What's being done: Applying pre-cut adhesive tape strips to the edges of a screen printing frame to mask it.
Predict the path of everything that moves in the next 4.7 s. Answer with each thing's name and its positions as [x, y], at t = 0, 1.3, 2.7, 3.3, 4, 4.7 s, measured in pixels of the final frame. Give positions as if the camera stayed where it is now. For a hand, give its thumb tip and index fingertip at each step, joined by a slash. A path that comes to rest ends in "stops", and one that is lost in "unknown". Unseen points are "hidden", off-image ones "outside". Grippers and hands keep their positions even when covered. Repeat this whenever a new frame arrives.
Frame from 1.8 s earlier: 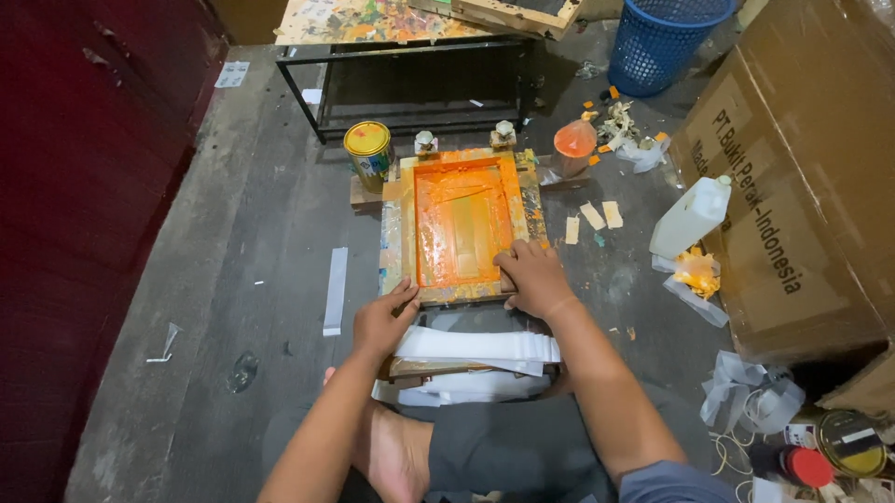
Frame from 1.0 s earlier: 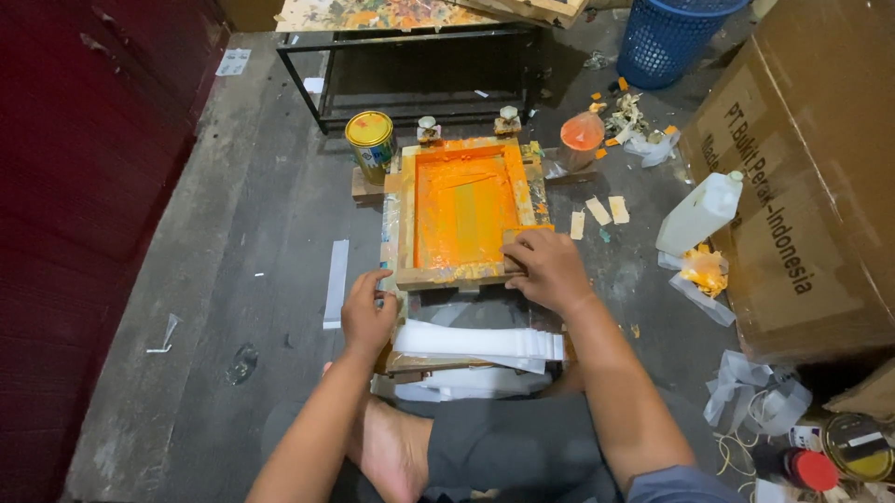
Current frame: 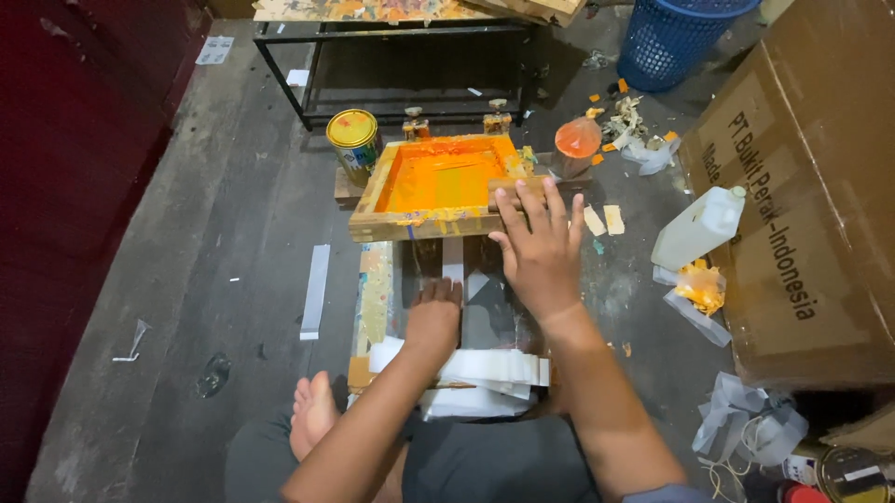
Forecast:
wooden screen printing frame with orange ink: [441, 186] [448, 187] [457, 221] stops
wooden squeegee: [519, 193] [522, 201] [520, 274] stops
translucent white strip: [453, 263] [456, 277] [439, 263] [445, 283] [454, 296] [454, 300]
left hand: [447, 320]/[456, 284] [439, 318]/[440, 309] [404, 313]/[397, 302] [408, 348]/[404, 334] [403, 354]/[396, 341] [394, 357]/[401, 344]
right hand: [492, 232]/[496, 192] [491, 243]/[497, 204] [446, 299]/[452, 273] [454, 279]/[448, 276] [504, 249]/[497, 242] [511, 244]/[503, 240]

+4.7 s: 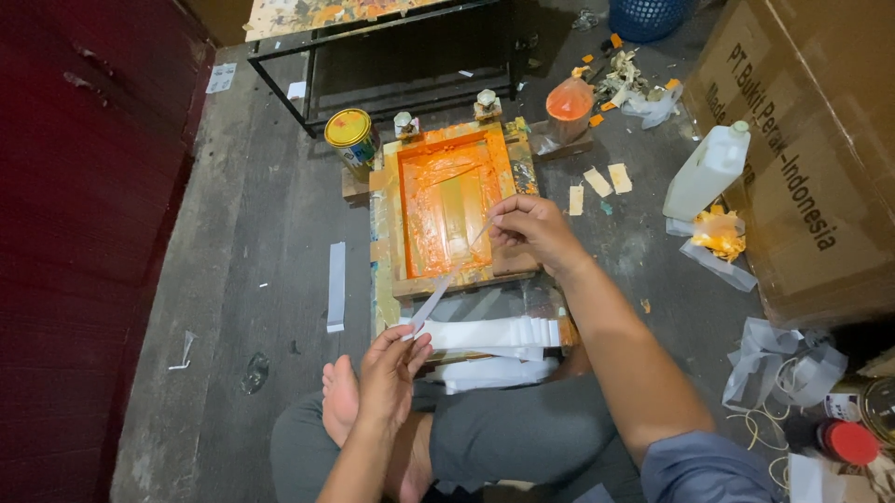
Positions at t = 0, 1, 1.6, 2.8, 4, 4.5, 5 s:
translucent white strip: [449, 279] [445, 259] [446, 262] [420, 297] [331, 289] stops
left hand: [404, 341]/[410, 329] [409, 329]/[402, 309] [419, 328]/[409, 309] [379, 368]/[368, 348] [334, 336]/[333, 325] stops
right hand: [500, 219]/[493, 217] [467, 242]/[463, 236] [440, 287]/[431, 267] [464, 247]/[459, 232] [326, 248]/[316, 248] [325, 260]/[320, 249] [326, 263]/[322, 243]

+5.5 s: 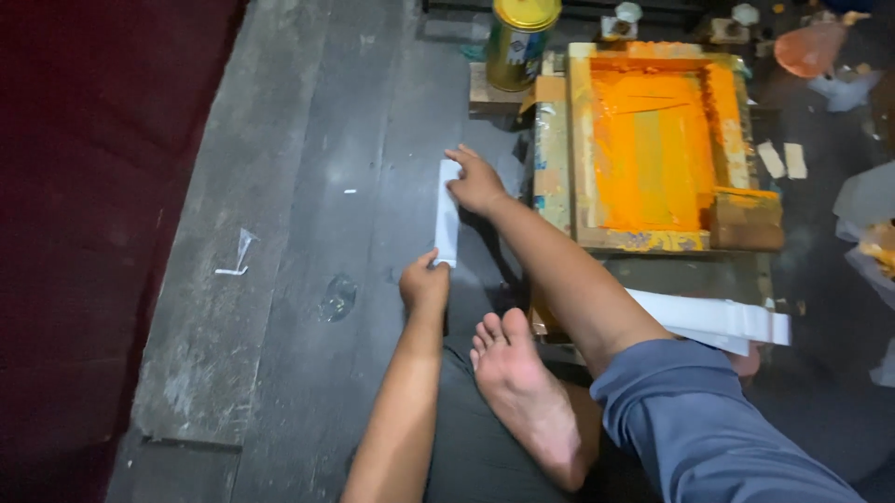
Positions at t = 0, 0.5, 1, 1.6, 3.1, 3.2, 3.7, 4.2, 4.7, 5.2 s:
translucent white strip: [447, 212] [459, 203] [469, 209] stops
translucent white strip: hidden hidden [738, 321] [677, 311] [698, 276] [687, 251] [719, 238] [749, 255] [793, 261] [775, 267]
left hand: [443, 265]/[437, 251] [477, 257]/[474, 233] [665, 307]/[674, 298] [646, 322]/[650, 305] [648, 272]/[644, 235] [633, 258]/[592, 210] [674, 315]/[666, 277] [681, 328]/[683, 302] [725, 326]/[714, 319] [704, 327]/[694, 311]
right hand: [450, 187]/[446, 154] [582, 253]/[572, 218] [792, 305]/[787, 291] [706, 331]/[699, 314] [753, 292]/[740, 288] [739, 289]/[730, 278] [692, 292]/[690, 273] [752, 248]/[750, 234] [837, 213]/[834, 201] [854, 215]/[824, 175]

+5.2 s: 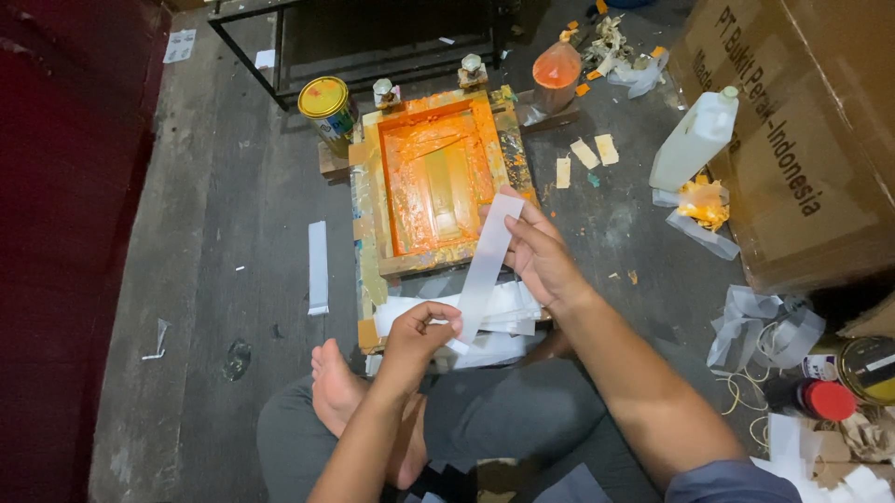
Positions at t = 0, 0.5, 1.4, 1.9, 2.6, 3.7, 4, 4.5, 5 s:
wooden screen printing frame with orange ink: [439, 179] [439, 179] [439, 179] [439, 179] [430, 186] [400, 139] stops
wooden squeegee: [504, 223] [504, 223] [504, 223] [504, 223] [488, 230] [461, 127] [470, 125] stops
translucent white strip: [485, 268] [470, 262] [466, 271] [466, 282] [412, 313] [423, 250] [437, 236] [431, 225] [434, 222]
left hand: [459, 328]/[457, 316] [445, 317]/[443, 302] [451, 331]/[442, 313] [443, 341]/[438, 319] [395, 357]/[392, 332] [424, 295]/[413, 269] [442, 277]/[426, 253] [452, 289]/[443, 266] [461, 288]/[452, 262]
right hand: [508, 218]/[503, 189] [489, 235]/[485, 216] [483, 253]/[482, 225] [500, 230]/[499, 204] [485, 263]/[475, 222] [460, 170]/[460, 138] stops

